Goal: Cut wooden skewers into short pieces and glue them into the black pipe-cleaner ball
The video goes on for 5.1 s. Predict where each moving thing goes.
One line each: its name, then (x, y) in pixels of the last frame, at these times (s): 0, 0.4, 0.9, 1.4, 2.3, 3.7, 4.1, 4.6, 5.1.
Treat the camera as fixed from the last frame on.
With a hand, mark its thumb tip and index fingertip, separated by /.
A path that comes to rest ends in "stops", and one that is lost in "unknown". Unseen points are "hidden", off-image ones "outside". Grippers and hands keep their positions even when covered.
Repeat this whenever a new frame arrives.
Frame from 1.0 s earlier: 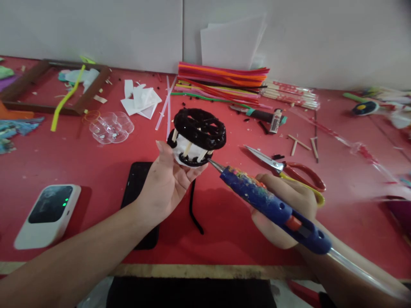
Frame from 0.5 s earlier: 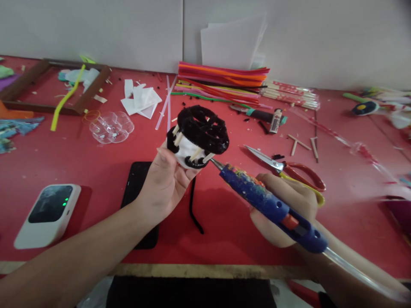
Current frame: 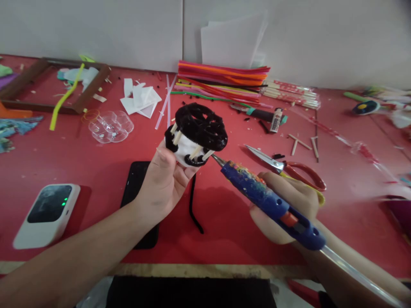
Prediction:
round black pipe-cleaner and skewer craft with white base: (196, 135) (197, 134) (196, 134) (180, 127) (165, 120) (207, 147) (208, 147) (209, 150) (208, 152)
blue hot glue gun: (268, 202) (266, 199) (265, 198) (271, 176) (242, 167) (234, 161) stops
long black pipe cleaner: (191, 203) (191, 203) (191, 203) (191, 203) (188, 202) (250, 187) (249, 187) (246, 186) (245, 188)
left hand: (168, 143)/(189, 132) (169, 143)/(185, 125) (170, 135)/(182, 124) (147, 127)/(182, 131) (149, 127)/(167, 130) (212, 171)/(195, 142) (212, 169)/(197, 144) (214, 170)/(206, 151) (210, 170)/(205, 154)
right hand: (258, 201)/(269, 206) (259, 200)/(260, 198) (258, 200)/(260, 197) (253, 183)/(254, 173) (188, 175)/(200, 170) (234, 172)/(232, 175) (231, 173)/(229, 176) (227, 178)/(228, 183) (226, 178)/(228, 182)

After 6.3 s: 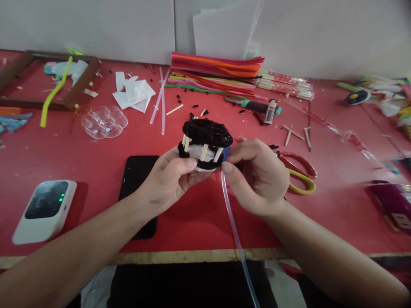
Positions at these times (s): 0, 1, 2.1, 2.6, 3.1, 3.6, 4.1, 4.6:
round black pipe-cleaner and skewer craft with white base: (205, 145) (208, 147) (184, 126) (185, 127) (195, 148) (192, 146) (192, 131) (203, 132)
blue hot glue gun: (227, 153) (227, 153) (227, 153) (229, 155) (250, 121) (248, 124) (221, 149) (226, 146)
long black pipe cleaner: (236, 163) (232, 163) (234, 142) (241, 147) (257, 227) (253, 226) (240, 156) (234, 150)
left hand: (200, 160)/(206, 150) (198, 155)/(211, 152) (176, 136)/(185, 132) (173, 133)/(187, 138) (167, 148)/(214, 150) (162, 145)/(205, 147) (183, 137)/(193, 137) (202, 159)/(195, 134)
right hand: (225, 165)/(230, 169) (226, 167)/(224, 164) (245, 133)/(247, 130) (239, 163)/(233, 154) (236, 148)/(247, 135) (233, 147)/(246, 132) (230, 157)/(225, 138) (244, 154)/(241, 149)

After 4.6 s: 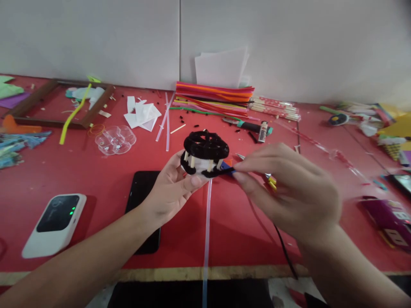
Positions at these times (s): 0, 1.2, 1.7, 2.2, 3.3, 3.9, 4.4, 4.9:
round black pipe-cleaner and skewer craft with white base: (204, 154) (200, 155) (202, 161) (195, 158) (169, 141) (200, 156) stops
blue hot glue gun: (223, 167) (223, 167) (223, 167) (223, 167) (251, 139) (275, 185) (263, 190) (263, 191)
long black pipe cleaner: (230, 170) (228, 175) (223, 184) (227, 177) (223, 156) (222, 184) (220, 186) (216, 182)
left hand: (204, 177)/(198, 155) (206, 178)/(199, 161) (209, 190)/(202, 163) (207, 182)/(197, 158) (183, 171)/(170, 138) (195, 185)/(187, 144) (193, 182)/(190, 144) (197, 181)/(187, 145)
right hand: (238, 173)/(235, 170) (217, 181)/(222, 173) (218, 189)/(228, 186) (225, 181)/(234, 180) (249, 153)/(248, 147) (251, 190)/(246, 185) (249, 192)/(251, 192) (249, 190)/(251, 190)

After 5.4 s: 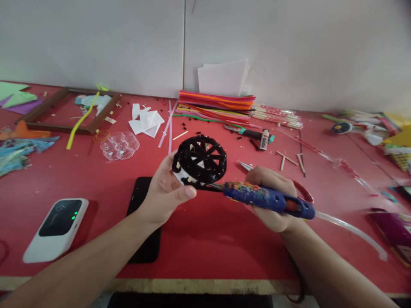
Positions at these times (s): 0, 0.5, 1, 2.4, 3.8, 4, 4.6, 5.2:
round black pipe-cleaner and skewer craft with white base: (200, 162) (198, 160) (197, 159) (210, 173) (214, 177) (213, 178) (210, 171) (215, 173)
blue hot glue gun: (266, 198) (268, 197) (269, 195) (224, 159) stops
long black pipe cleaner: (217, 190) (218, 189) (221, 189) (223, 195) (229, 189) (228, 190) (239, 183) (235, 192)
left hand: (197, 190)/(187, 153) (195, 186)/(187, 154) (194, 184)/(186, 153) (210, 187)/(206, 176) (201, 177)/(208, 176) (202, 178)/(211, 178) (200, 174)/(209, 171) (207, 179)/(214, 177)
right hand: (250, 199)/(251, 196) (251, 196)/(254, 197) (251, 194)/(258, 196) (223, 194)/(230, 199) (223, 196)/(231, 191) (222, 196)/(231, 191) (226, 186)/(230, 182) (221, 191)/(218, 187)

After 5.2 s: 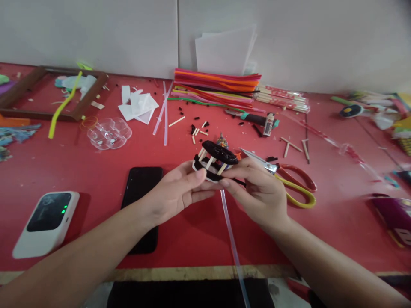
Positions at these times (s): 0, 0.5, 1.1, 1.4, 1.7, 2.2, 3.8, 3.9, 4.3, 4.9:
round black pipe-cleaner and skewer craft with white base: (215, 162) (210, 160) (212, 162) (208, 158) (217, 168) (220, 172) (221, 176) (206, 169) (198, 155) (207, 158)
long black pipe cleaner: (238, 181) (220, 183) (221, 200) (212, 191) hidden hidden hidden hidden (234, 184) (223, 174)
left hand: (207, 168)/(214, 166) (211, 179)/(207, 159) (216, 188)/(197, 149) (212, 185)/(194, 145) (208, 196)/(202, 157) (211, 198)/(209, 161) (211, 201)/(210, 176) (212, 202)/(188, 162) (206, 178)/(181, 154) (201, 167)/(192, 160)
right hand: (222, 181)/(219, 177) (216, 186)/(216, 184) (218, 187)/(216, 190) (223, 189)/(224, 188) (232, 185)/(228, 182) (223, 185)/(221, 180) (229, 193)/(220, 191) (231, 190)/(217, 180) (215, 183)/(215, 174) (219, 179)/(217, 171)

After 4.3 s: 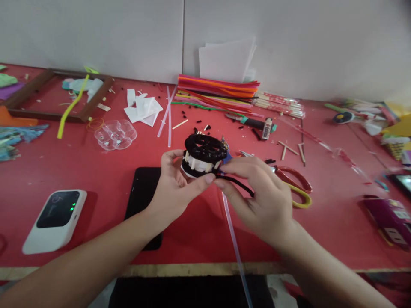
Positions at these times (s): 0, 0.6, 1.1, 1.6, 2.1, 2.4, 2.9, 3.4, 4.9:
round black pipe-cleaner and skewer craft with white base: (204, 157) (211, 160) (218, 154) (221, 156) (213, 175) (203, 162) (193, 152) (193, 157) (196, 164)
long black pipe cleaner: (238, 183) (226, 174) (228, 172) (244, 190) (246, 159) (248, 139) (241, 130) (228, 129) (266, 156)
scissors with red and yellow handles: (284, 178) (284, 178) (284, 178) (284, 178) (284, 178) (284, 178) (275, 173) hidden (260, 219)
left hand: (211, 177)/(187, 155) (206, 167)/(196, 161) (198, 164)/(200, 154) (188, 149)/(186, 162) (219, 182)/(206, 160) (204, 165)/(209, 160) (205, 168)/(191, 145) (189, 148)/(197, 154) (215, 188)/(187, 146)
right hand: (220, 182)/(220, 174) (222, 179)/(220, 172) (228, 166)/(225, 168) (243, 163)/(239, 164) (230, 179)/(225, 178) (277, 176)/(273, 161) (288, 181)/(286, 175) unknown

